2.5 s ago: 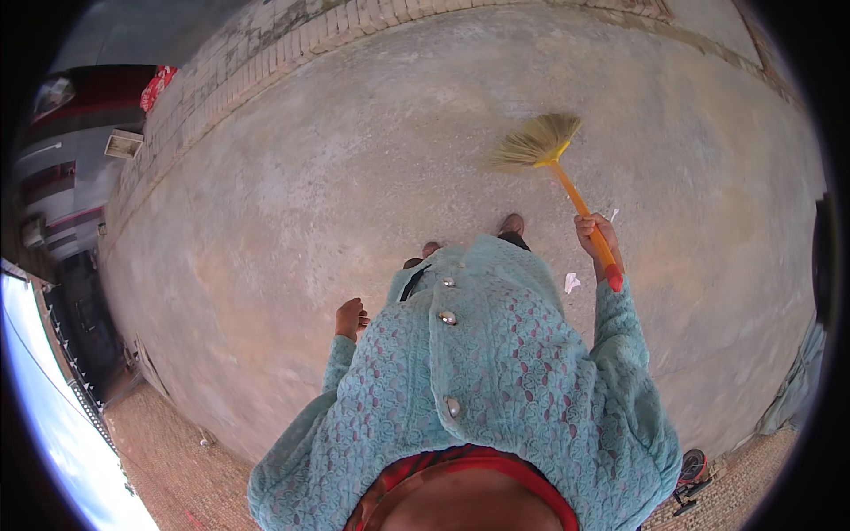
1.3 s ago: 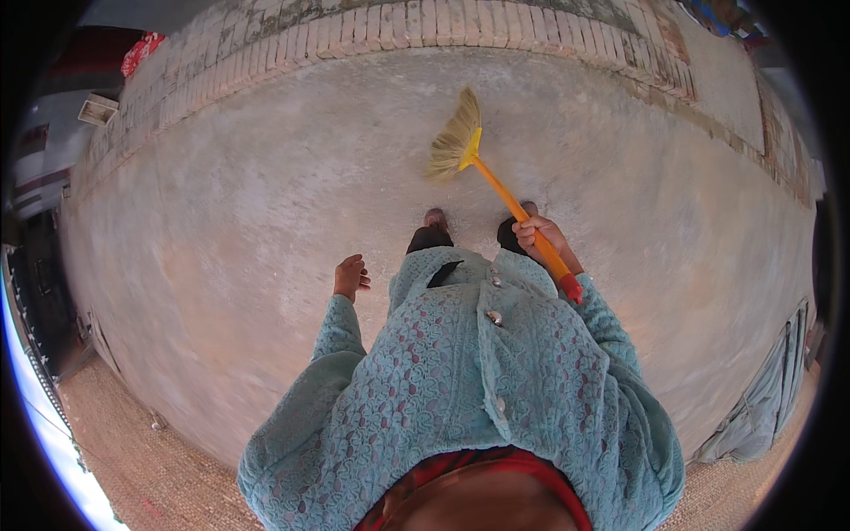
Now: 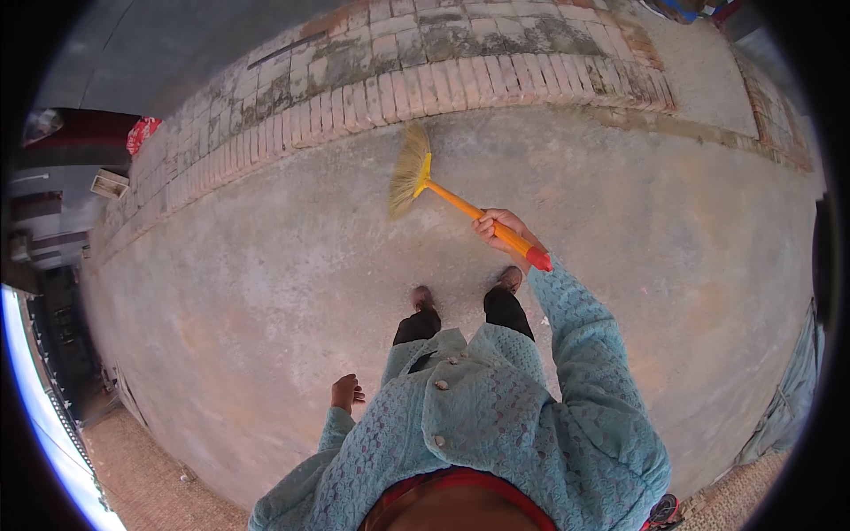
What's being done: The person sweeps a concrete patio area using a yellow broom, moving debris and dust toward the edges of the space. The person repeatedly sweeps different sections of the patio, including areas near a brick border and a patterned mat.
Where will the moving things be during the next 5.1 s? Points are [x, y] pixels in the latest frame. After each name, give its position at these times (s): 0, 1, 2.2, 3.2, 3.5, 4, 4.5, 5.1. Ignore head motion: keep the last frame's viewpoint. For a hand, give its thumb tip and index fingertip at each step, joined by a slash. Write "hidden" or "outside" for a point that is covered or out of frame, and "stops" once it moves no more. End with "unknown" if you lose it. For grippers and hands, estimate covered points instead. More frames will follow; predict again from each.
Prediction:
yellow straw broom with orange handle: [442, 192] [598, 290] [650, 275] [697, 211] [673, 178] [728, 163] [767, 154] [713, 60]
left hand: [357, 382]/[358, 372] [346, 361]/[349, 351] [371, 323]/[372, 314] [497, 178]/[494, 177] [533, 168]/[527, 168] [597, 199]/[592, 206] [636, 135]/[630, 140] [667, 150]/[659, 152]
right hand: [483, 217]/[476, 218] [604, 360]/[604, 337] [648, 346]/[646, 320] [718, 289]/[711, 272] [710, 231]/[701, 224] [749, 192]/[745, 189] [783, 185]/[779, 180] [735, 94]/[730, 89]

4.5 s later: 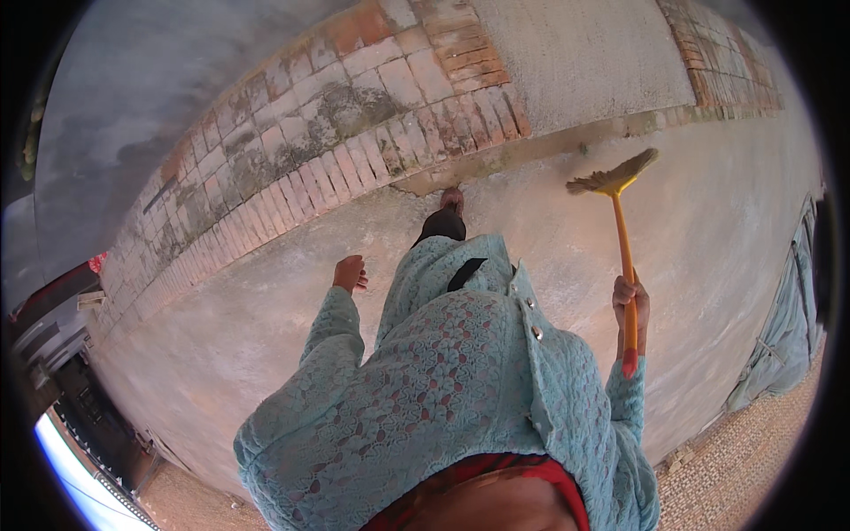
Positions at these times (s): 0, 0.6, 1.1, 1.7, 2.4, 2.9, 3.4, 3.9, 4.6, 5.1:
yellow straw broom with orange handle: [620, 222] [500, 86] [652, 164] [589, 209] [593, 199] [645, 232] [641, 192] [692, 228] [699, 213] [721, 178]
left hand: [360, 264]/[363, 263] [382, 287]/[381, 281] [413, 247]/[411, 242] [411, 234]/[408, 230] [418, 228]/[417, 223] [412, 221]/[412, 212] [435, 203]/[433, 198] [443, 204]/[440, 196] [486, 171]/[481, 171] [548, 125]/[542, 125]
right hand: [632, 282]/[631, 268] [554, 132]/[541, 126] [662, 219]/[658, 202] [616, 251]/[610, 248] [619, 272]/[611, 256] [647, 273]/[645, 264] [651, 247]/[646, 238] [686, 259]/[685, 255] [703, 243]/[701, 242] [732, 233]/[726, 220]

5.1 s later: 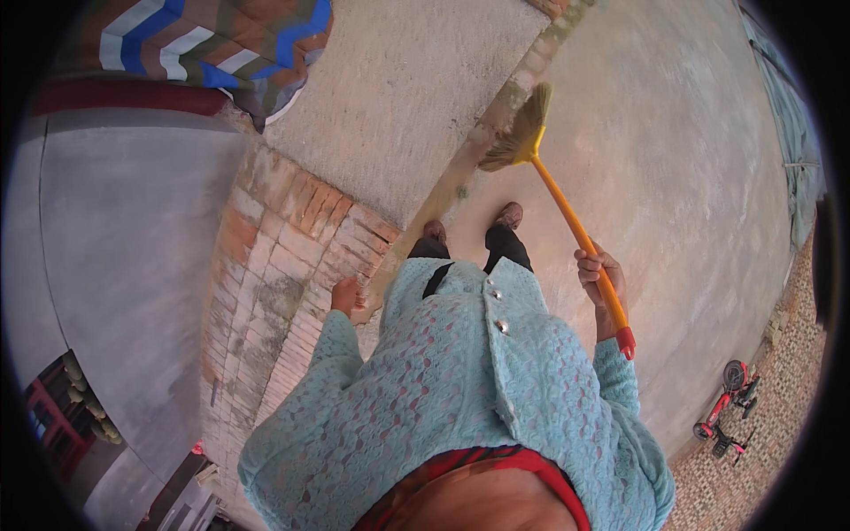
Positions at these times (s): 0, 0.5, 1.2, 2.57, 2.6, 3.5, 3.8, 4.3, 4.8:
yellow straw broom with orange handle: [551, 187] [599, 144] [608, 101] outside outside outside outside [595, 28] outside
left hand: [356, 284]/[358, 279] [387, 298]/[385, 296] [412, 264]/[410, 261] [446, 238]/[444, 237] [447, 245]/[447, 244] [464, 286]/[460, 286] [448, 251]/[449, 250] [398, 206]/[398, 205] [414, 234]/[412, 229]
right hand: [595, 254]/[585, 235] [632, 189]/[623, 179] [654, 146]/[645, 142] [562, 35]/[547, 29] [549, 35]/[535, 30] [521, 3]/[512, 3] [591, 31]/[589, 31] [640, 81]/[627, 69] [560, 21]/[554, 22]

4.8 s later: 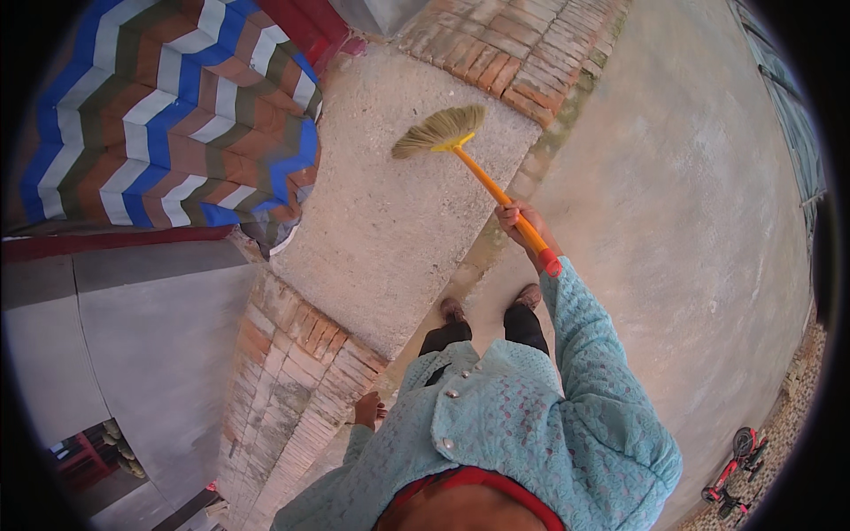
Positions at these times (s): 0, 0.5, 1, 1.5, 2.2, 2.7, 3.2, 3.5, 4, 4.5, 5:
yellow straw broom with orange handle: [477, 170] [516, 190] [503, 150] [575, 257] [639, 245] [597, 215] [608, 209] [629, 220] [616, 166] [688, 179] [696, 318]
left hand: [379, 398]/[379, 391] [382, 399]/[383, 391] [396, 419]/[392, 419] [391, 365]/[391, 356] [384, 371]/[387, 370] [385, 388]/[388, 384] [393, 376]/[391, 369] [391, 359]/[391, 354] [429, 274]/[429, 269] [544, 152]/[541, 155] [647, 291]/[646, 292]
right hand: [514, 205]/[507, 205] [544, 286]/[540, 254] [529, 190]/[524, 189] [589, 342]/[592, 313] [643, 310]/[649, 285] [623, 254]/[616, 243] [628, 275]/[624, 254] [641, 262]/[638, 249] [636, 224]/[630, 210] [666, 217]/[673, 219] [656, 290]/[657, 306]

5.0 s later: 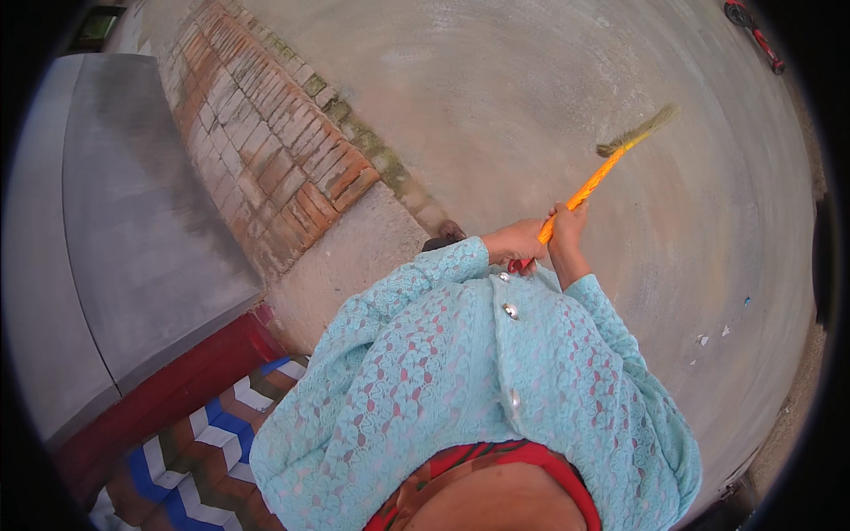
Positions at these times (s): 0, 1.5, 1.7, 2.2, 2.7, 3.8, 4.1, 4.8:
yellow straw broom with orange handle: [604, 169] [567, 214] [570, 251] [504, 170] [580, 201] [594, 198] [666, 290] [664, 297]
left hand: [545, 257]/[550, 241] [439, 280]/[461, 250] [478, 269]/[492, 253] [432, 219]/[440, 204] [457, 280]/[476, 243] [491, 254]/[506, 221] [590, 297]/[599, 273] [622, 302]/[622, 288]
right hand: [558, 201]/[576, 194] [586, 303]/[585, 298] [585, 306]/[584, 301] [563, 365]/[563, 359] [567, 354]/[569, 348] [554, 368]/[553, 362] [550, 370]/[550, 364] [572, 390]/[572, 382]

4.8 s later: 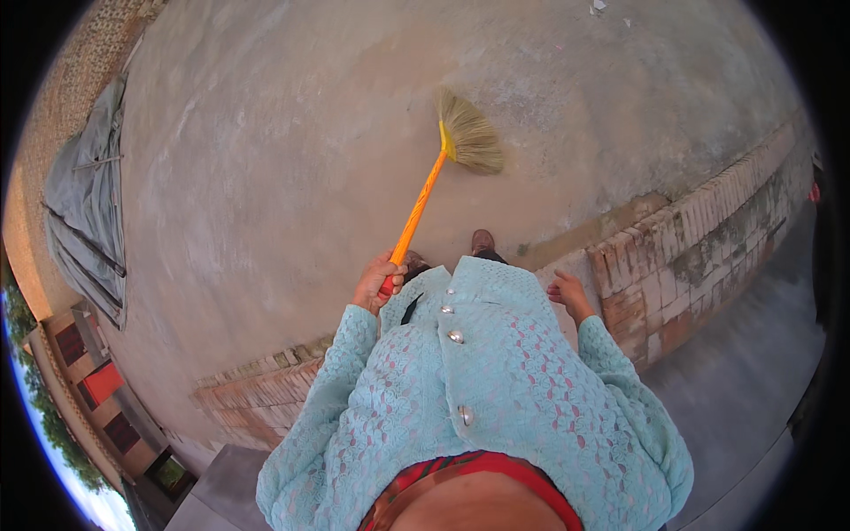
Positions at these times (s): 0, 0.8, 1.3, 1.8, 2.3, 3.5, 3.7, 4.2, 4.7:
yellow straw broom with orange handle: [433, 177] [548, 94] [566, 43] outside [643, 20] [661, 5] outside outside outside
left hand: [401, 269]/[404, 248] [463, 166]/[479, 147] [522, 76]/[521, 74] [551, 4]/[543, 8] [616, 25]/[613, 29] [636, 6]/[632, 10] [607, 2]/[601, 4] outside outside
right hand: [554, 280]/[554, 270] [574, 229]/[572, 226] [636, 161]/[620, 168] [647, 126]/[640, 139] [680, 102]/[667, 111] [688, 112]/[676, 116] [696, 107]/[681, 110] [692, 109]/[680, 114] [704, 57]/[693, 65]

